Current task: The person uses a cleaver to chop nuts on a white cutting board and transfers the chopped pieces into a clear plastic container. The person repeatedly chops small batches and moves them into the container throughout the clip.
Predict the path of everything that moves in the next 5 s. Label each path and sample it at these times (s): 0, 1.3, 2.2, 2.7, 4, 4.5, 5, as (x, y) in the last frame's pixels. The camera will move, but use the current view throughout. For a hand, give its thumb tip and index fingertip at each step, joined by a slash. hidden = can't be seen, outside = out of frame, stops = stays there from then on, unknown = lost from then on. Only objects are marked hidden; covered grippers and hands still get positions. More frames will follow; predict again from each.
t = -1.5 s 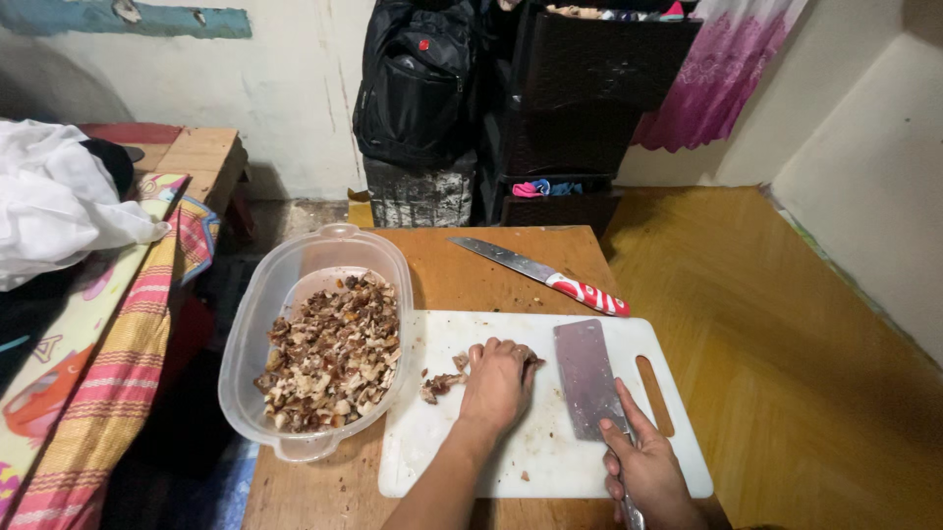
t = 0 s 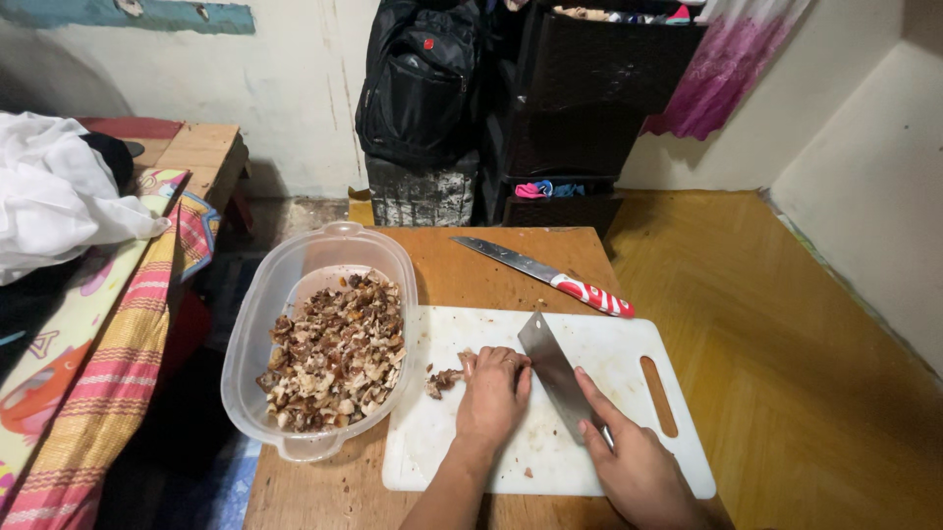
steel cleaver: (564, 389) (535, 349) (529, 342) (522, 334) (546, 358) (531, 350) (528, 348)
right hand: (581, 426)/(583, 372) (554, 389)/(549, 335) (552, 384)/(547, 331) (543, 378)/(534, 326) (562, 394)/(563, 343) (553, 398)/(551, 346) (549, 391)/(549, 339)

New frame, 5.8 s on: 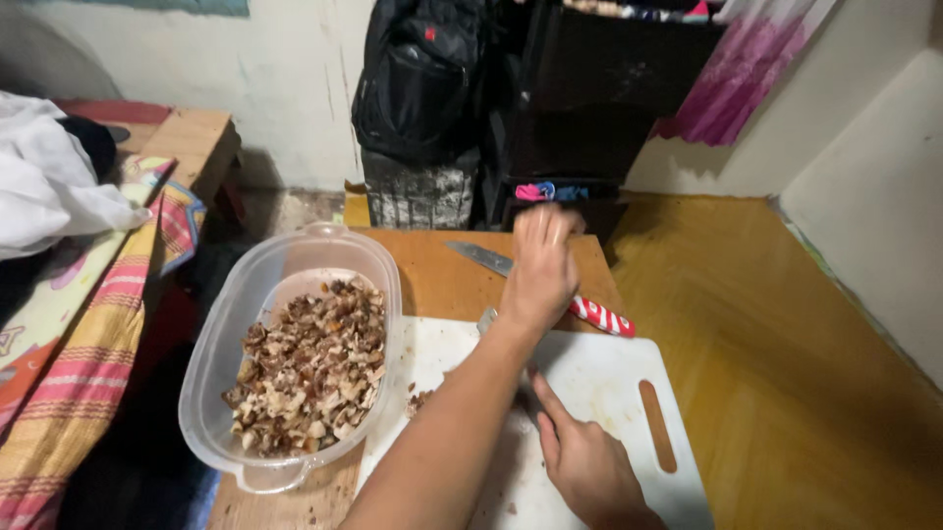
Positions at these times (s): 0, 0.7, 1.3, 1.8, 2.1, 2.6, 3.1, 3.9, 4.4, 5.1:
steel cleaver: (523, 386) (541, 380) (593, 402) (585, 402) stops
small batch of chopped pieces: hidden (508, 394) (522, 398) (516, 387) (502, 386) (441, 338) hidden hidden hidden hidden
left hand: (560, 252)/(573, 232) (513, 410)/(505, 394) (516, 417)/(510, 381) (509, 410)/(519, 386) (492, 423)/(506, 396) (446, 364)/(448, 348) (307, 336)/(299, 334) (343, 387)/(308, 336) (328, 386)/(298, 320) (306, 309)/(302, 308)
right hand: (540, 426)/(537, 370) (555, 417)/(562, 361) (600, 429)/(612, 378) stops

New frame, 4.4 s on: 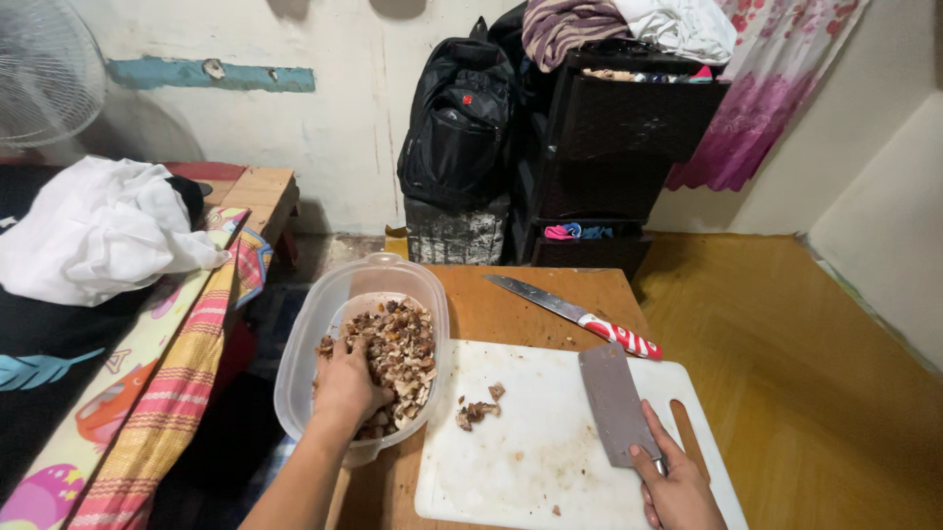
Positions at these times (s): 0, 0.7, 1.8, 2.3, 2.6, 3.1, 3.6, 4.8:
handful of chopped pieces: hidden hidden hidden hidden hidden hidden (388, 333) (505, 366)
left hand: (388, 399)/(365, 342) (375, 330)/(369, 330) (396, 414)/(378, 399) (403, 398)/(387, 390) (407, 381)/(400, 394) (420, 367)/(413, 390) (406, 355)/(410, 334) (510, 389)/(515, 372)

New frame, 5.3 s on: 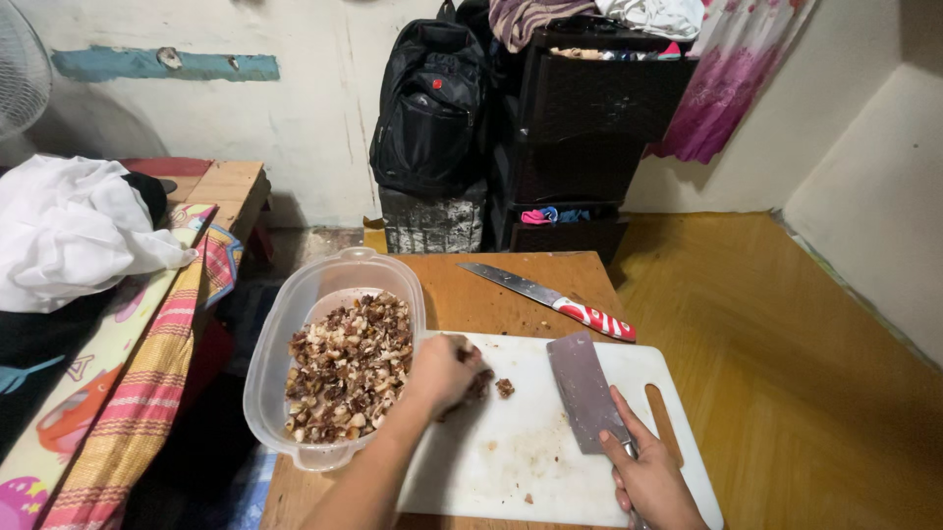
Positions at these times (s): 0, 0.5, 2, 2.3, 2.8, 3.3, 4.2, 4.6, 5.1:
steel cleaver: (586, 406) (589, 409) (542, 423) (535, 416) (558, 399) (557, 421) (497, 398) (546, 413) (546, 414)
handful of chopped pieces: (471, 361) (485, 378) (492, 393) (490, 395) (499, 398) (506, 396) (342, 366) hidden hidden
left hand: (480, 366)/(471, 365) (494, 393)/(487, 383) (516, 412)/(502, 397) (513, 413)/(500, 401) (503, 394)/(503, 395) (516, 409)/(510, 388) (361, 376)/(339, 370) (341, 361)/(323, 376) (336, 372)/(317, 369)
right hand: (598, 434)/(608, 387) (598, 438)/(613, 396) (564, 465)/(558, 408) (555, 461)/(552, 401) (564, 420)/(571, 364) (564, 452)/(577, 408) (504, 433)/(521, 380) (550, 439)/(568, 396) (552, 441)/(571, 401)

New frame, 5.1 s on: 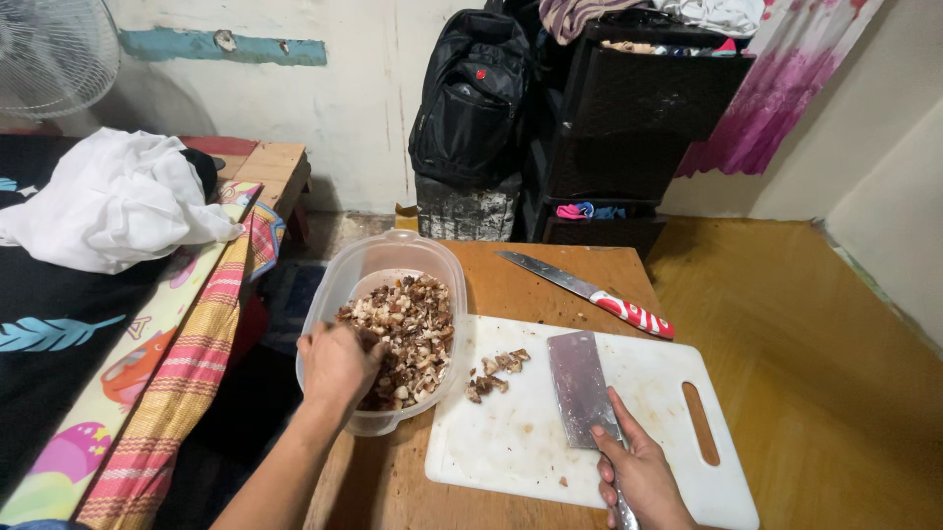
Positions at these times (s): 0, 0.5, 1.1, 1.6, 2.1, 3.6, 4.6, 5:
steel cleaver: (584, 402) (582, 406) (582, 405) (581, 405) (584, 404) (569, 413) (568, 400) (598, 388)
small batch of chopped pieces: (365, 339) (463, 356) (489, 373) (516, 376) (536, 385) (531, 399) (528, 390) (539, 386)
left hand: (379, 345)/(361, 342) (460, 375)/(465, 364) (487, 389)/(481, 377) (523, 378)/(520, 375) (532, 404)/(532, 361) (542, 404)/(534, 394) (540, 392)/(529, 387) (546, 393)/(539, 385)
right hand: (590, 427)/(609, 391) (588, 430)/(607, 392) (589, 430)/(608, 395) (588, 432)/(607, 394) (590, 429)/(609, 393) (585, 457)/(591, 403) (582, 438)/(588, 384) (609, 423)/(619, 368)

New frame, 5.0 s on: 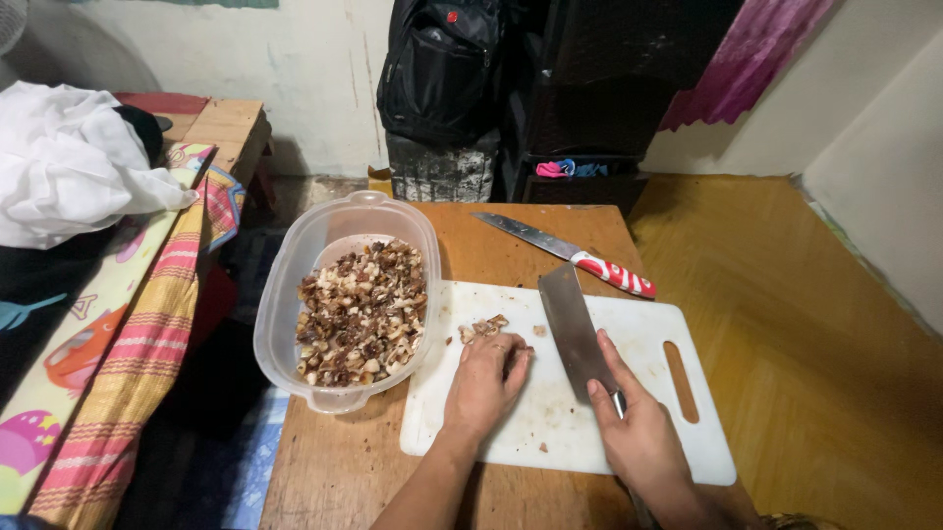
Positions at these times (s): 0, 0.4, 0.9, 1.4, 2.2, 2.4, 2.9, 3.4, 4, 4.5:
steel cleaver: (579, 350) (557, 368) (557, 372) (545, 370) (588, 364) (610, 363) stops
small batch of chopped pieces: (517, 350) (514, 356) (514, 359) (514, 360) (547, 333) (547, 333) (565, 334) (553, 331) (559, 331) (433, 285)
left hand: (526, 357)/(518, 349) (527, 365)/(522, 356) (527, 363)/(520, 357) (526, 366)/(517, 362) (501, 346)/(494, 334) (501, 345)/(499, 333) (553, 344)/(564, 325) (546, 339)/(551, 333) (545, 349)/(555, 337) (436, 293)/(438, 278)
right hand: (591, 385)/(601, 329) (574, 410)/(578, 358) (579, 414)/(577, 361) (570, 410)/(563, 354) (594, 392)/(611, 349) (615, 386)/(636, 356) stops

